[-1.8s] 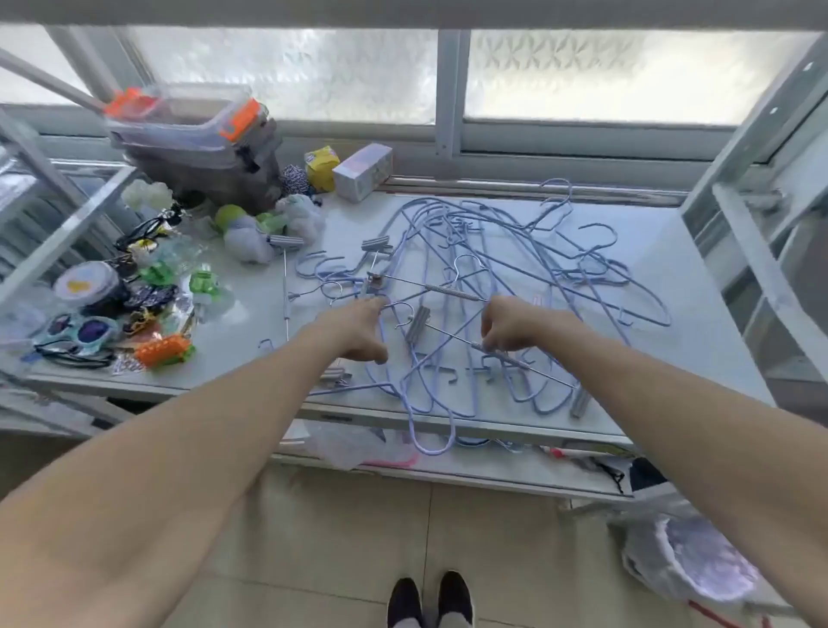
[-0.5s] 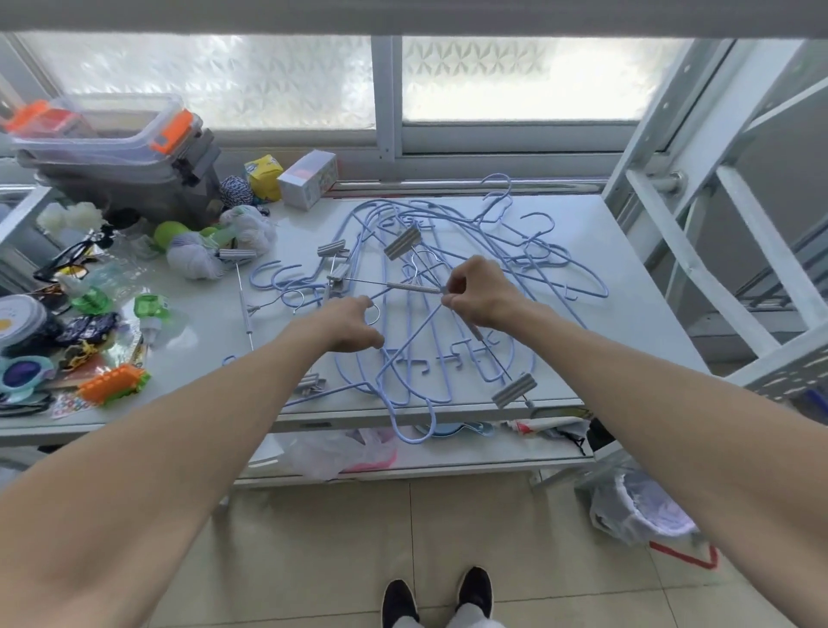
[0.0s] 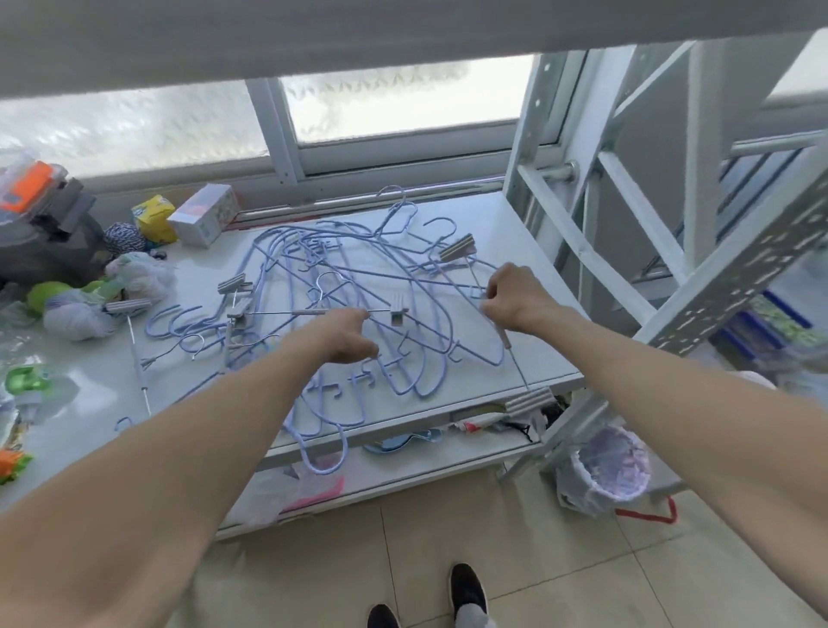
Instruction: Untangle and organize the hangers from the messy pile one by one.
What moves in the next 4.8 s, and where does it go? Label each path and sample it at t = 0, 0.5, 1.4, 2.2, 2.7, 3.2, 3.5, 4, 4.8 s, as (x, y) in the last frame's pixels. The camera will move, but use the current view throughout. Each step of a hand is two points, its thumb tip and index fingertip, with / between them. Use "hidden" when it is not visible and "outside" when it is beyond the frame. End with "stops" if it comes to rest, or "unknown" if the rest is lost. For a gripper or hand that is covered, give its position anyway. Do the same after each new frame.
metal clip hanger: (494, 321) (544, 313) (531, 309) (531, 299) stops
metal clip hanger: (316, 312) (316, 312) (316, 312) (329, 308) (313, 315) (277, 289) (298, 294) (414, 296) (538, 298)
left hand: (374, 348)/(365, 311) (431, 304)/(425, 284) (412, 289)/(408, 262) (204, 373)/(195, 350) (179, 375)/(178, 357) (194, 362)/(192, 342) (201, 371)/(199, 349) (306, 351)/(305, 328) (445, 321)/(442, 300)
right hand: (488, 303)/(492, 305) (553, 295)/(558, 293) (527, 283)/(527, 277) (323, 311)/(321, 295) (311, 313)/(302, 315) (292, 292)/(272, 287) (294, 291)/(290, 291) (409, 286)/(409, 288) (533, 287)/(533, 283)

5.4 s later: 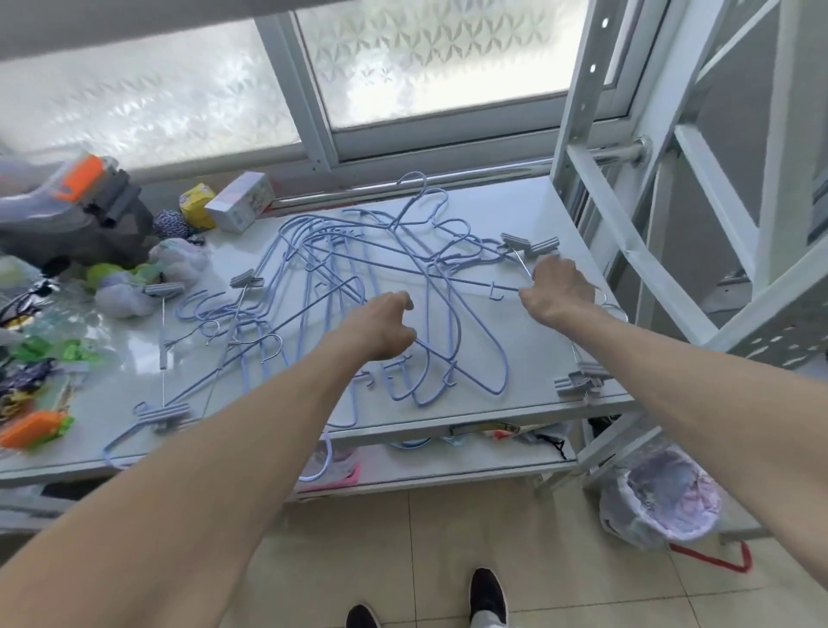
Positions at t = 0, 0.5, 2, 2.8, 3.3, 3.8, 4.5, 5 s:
metal clip hanger: (552, 304) (522, 310) stops
light blue wire hanger: (256, 379) (256, 379) (225, 379) (215, 383) (194, 382) (191, 381) (179, 383) (160, 387)
light blue wire hanger: (388, 269) (388, 269) (382, 255) (397, 282) (395, 285) (393, 287) (376, 245) (337, 220)
left hand: (407, 327)/(409, 301) (308, 375)/(307, 342) (272, 365)/(272, 357) (264, 362)/(274, 355) (236, 385)/(252, 375) (236, 386)/(252, 375) (236, 386)/(256, 370) (281, 304)/(280, 297)
right hand: (532, 286)/(540, 275) (425, 301)/(441, 292) (447, 287)/(431, 296) (416, 314)/(435, 297) (439, 330)/(458, 322) (436, 322)/(442, 315) (427, 281)/(408, 286) (390, 255)/(375, 259)

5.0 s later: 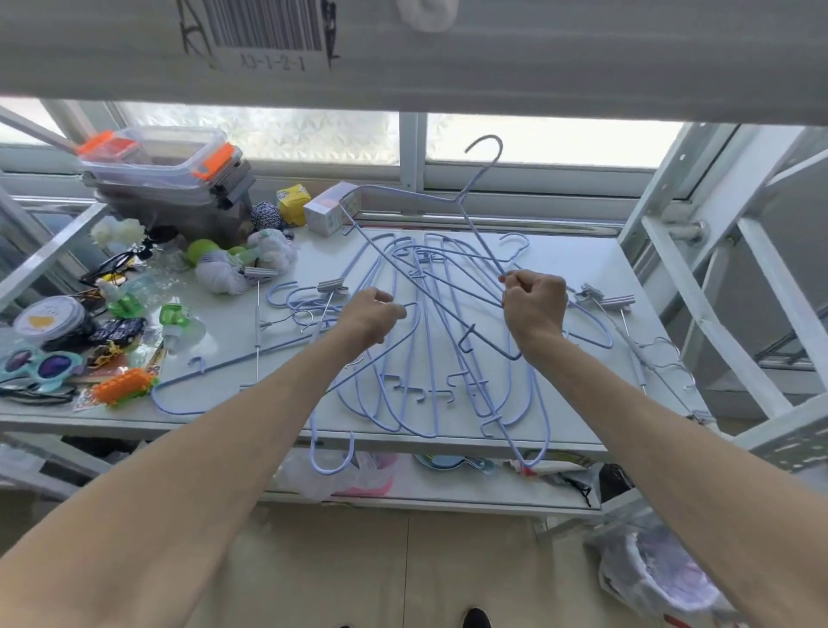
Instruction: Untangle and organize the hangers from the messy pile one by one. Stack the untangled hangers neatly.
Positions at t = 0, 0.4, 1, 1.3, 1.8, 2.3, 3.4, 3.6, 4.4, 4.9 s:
light blue wire hanger: (446, 243) (438, 255) (390, 303) (404, 321) (436, 351) (436, 359) (388, 359) (391, 359) (418, 347) (410, 348)
light blue wire hanger: (492, 339) (492, 339) (492, 339) (492, 339) (492, 339) (492, 339) (494, 335) (496, 333) (511, 297) (434, 343)
left hand: (401, 309)/(394, 302) (423, 237)/(414, 239) (325, 227)/(354, 252) (309, 250)/(356, 260) (352, 294)/(401, 297) (308, 303)/(324, 281) (247, 338)/(275, 310) (252, 341)/(280, 314) (292, 331)/(320, 306) (297, 325)/(325, 315)
right hand: (513, 284)/(496, 285) (504, 277)/(492, 277) (431, 358)/(423, 345) (446, 335)/(443, 350) (490, 335)/(478, 328) (493, 350)/(483, 340) (539, 369)/(535, 373) (540, 356)/(532, 358) (501, 293)/(490, 296) (430, 370)/(425, 365)

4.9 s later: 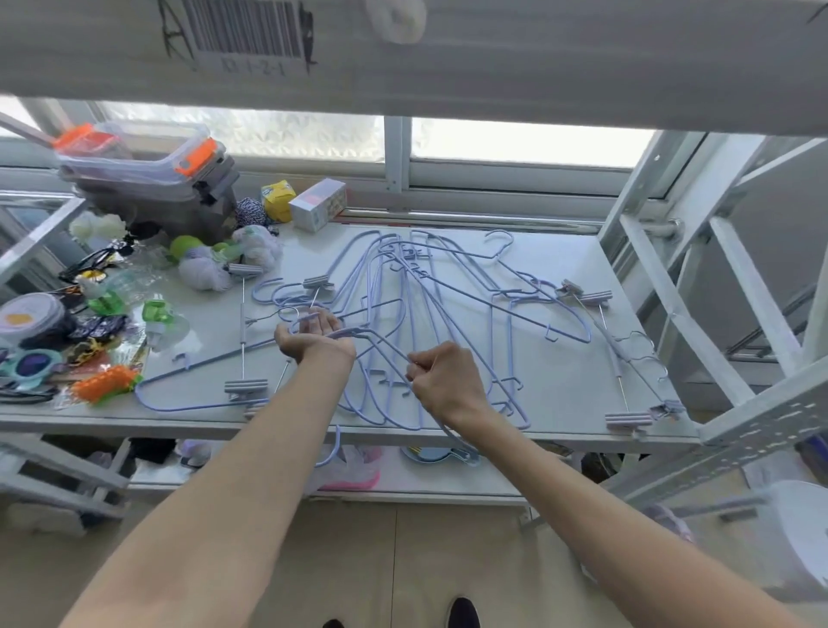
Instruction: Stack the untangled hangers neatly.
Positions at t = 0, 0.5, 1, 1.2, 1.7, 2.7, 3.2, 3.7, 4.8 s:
light blue wire hanger: (395, 343) (398, 352) (396, 356) (398, 359) (391, 369) (414, 346) (405, 352) stops
light blue wire hanger: (417, 337) (407, 347) (399, 355) (401, 358) (395, 364) (418, 342) (409, 348) stops
light blue wire hanger: (490, 282) (490, 282) (490, 282) (490, 282) (490, 282) (491, 284) (495, 284) (492, 283) (409, 338)
left hand: (282, 321)/(310, 311) (283, 339)/(310, 327) (273, 301)/(301, 297) (280, 319)/(298, 312) (270, 332)/(285, 324) (280, 322)/(309, 308) (259, 338)/(292, 322) (264, 350)/(286, 335) (275, 339)/(304, 336)
right hand: (414, 364)/(409, 359) (392, 392)/(401, 387) (389, 391)/(400, 410) (388, 399)/(402, 413) (460, 330)/(453, 351) (526, 340)/(549, 308) (515, 347)/(541, 313) (499, 344)/(539, 305) (427, 398)/(433, 418)

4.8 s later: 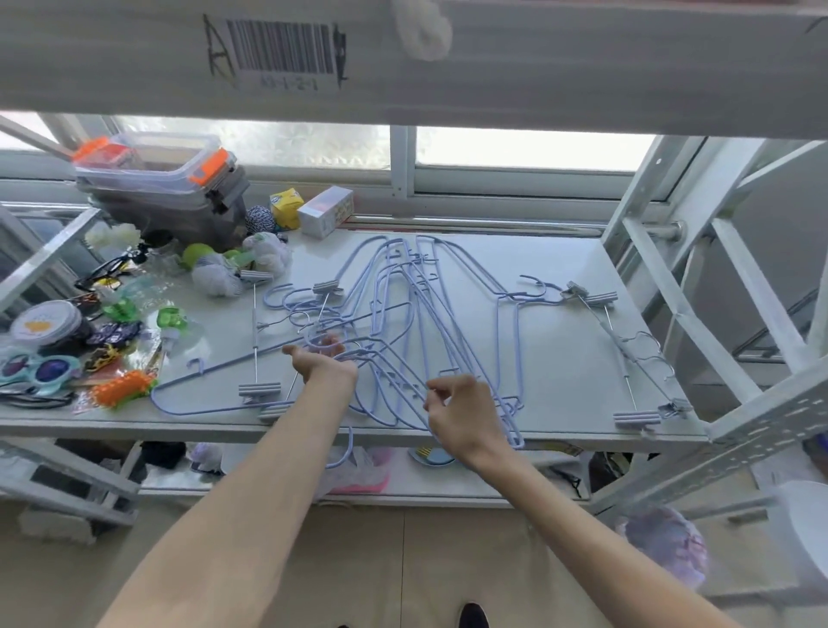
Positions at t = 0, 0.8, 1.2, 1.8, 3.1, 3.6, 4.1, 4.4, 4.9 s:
light blue wire hanger: (411, 352) (412, 366) (401, 365) (401, 362) (393, 364) (386, 365) (389, 364) (397, 353) (403, 354)
light blue wire hanger: (414, 350) (414, 363) (404, 362) (403, 360) (395, 362) (389, 363) (391, 362) (400, 351) (406, 352)
light blue wire hanger: (420, 339) (415, 358) (404, 359) (404, 356) (398, 356) (391, 357) (394, 357) (402, 346) (408, 348)
light blue wire hanger: (474, 316) (474, 316) (474, 316) (474, 316) (474, 316) (477, 309) (483, 311) (484, 297) (460, 287)
left hand: (288, 342)/(317, 339) (297, 350)/(307, 360) (285, 347)/(291, 358) (283, 313)/(296, 328) (264, 330)/(278, 328) (250, 324)/(273, 321) (253, 322)/(276, 323) (258, 321)/(280, 320) (269, 324)/(293, 322)
right hand: (440, 397)/(445, 417) (402, 419)/(419, 426) (399, 415)/(408, 429) (389, 408)/(400, 424) (469, 373)/(508, 360) (449, 379)/(496, 354) (522, 342)/(501, 346) (525, 326)/(506, 330) (485, 315)/(478, 310)

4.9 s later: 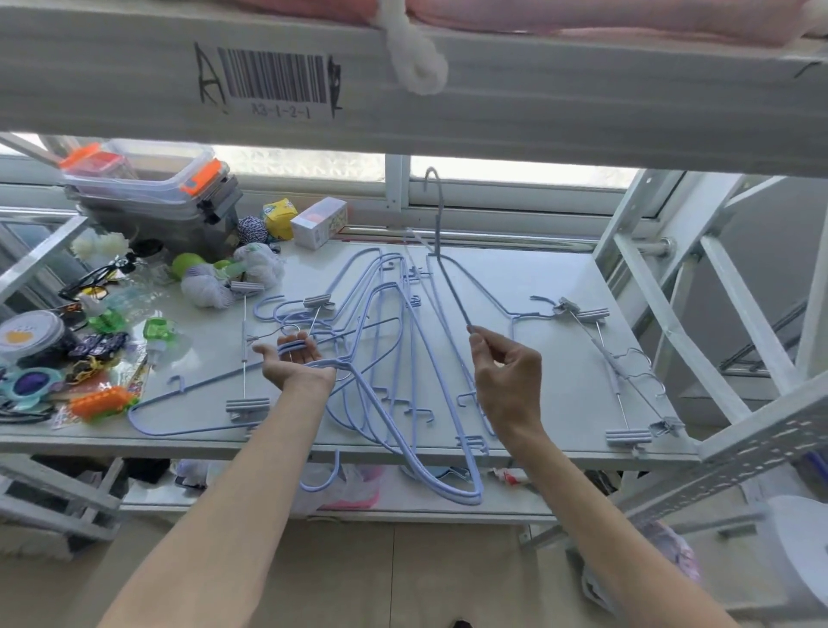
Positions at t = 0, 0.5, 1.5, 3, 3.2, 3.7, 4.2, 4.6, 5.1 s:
light blue wire hanger: (395, 370) (396, 369) (398, 374) (391, 384) (391, 387) (389, 393) (387, 390) (388, 396) (392, 397)
light blue wire hanger: (397, 368) (398, 367) (401, 370) (393, 381) (393, 384) (392, 390) (390, 387) (391, 393) (395, 395)
light blue wire hanger: (400, 365) (401, 364) (403, 366) (396, 378) (396, 382) (394, 388) (393, 385) (394, 391) (398, 392)
light blue wire hanger: (453, 304) (433, 319) (450, 308) (400, 358) (397, 366) (396, 377) (394, 374) (395, 381) (402, 382)
left hand: (258, 339)/(283, 337) (260, 343)/(285, 341) (264, 342)/(288, 343) (264, 341)/(286, 341) (261, 343)/(286, 343) (313, 340)/(298, 345) (312, 364)/(298, 350) (297, 342)/(295, 346) (307, 358)/(286, 341)
right hand: (477, 334)/(471, 328) (463, 349)/(455, 339) (485, 341)/(482, 332) (424, 431)/(410, 415) (402, 412)/(388, 387) (367, 443)/(376, 431) (433, 422)/(438, 399) (430, 425)/(435, 427) (428, 423)/(439, 401)

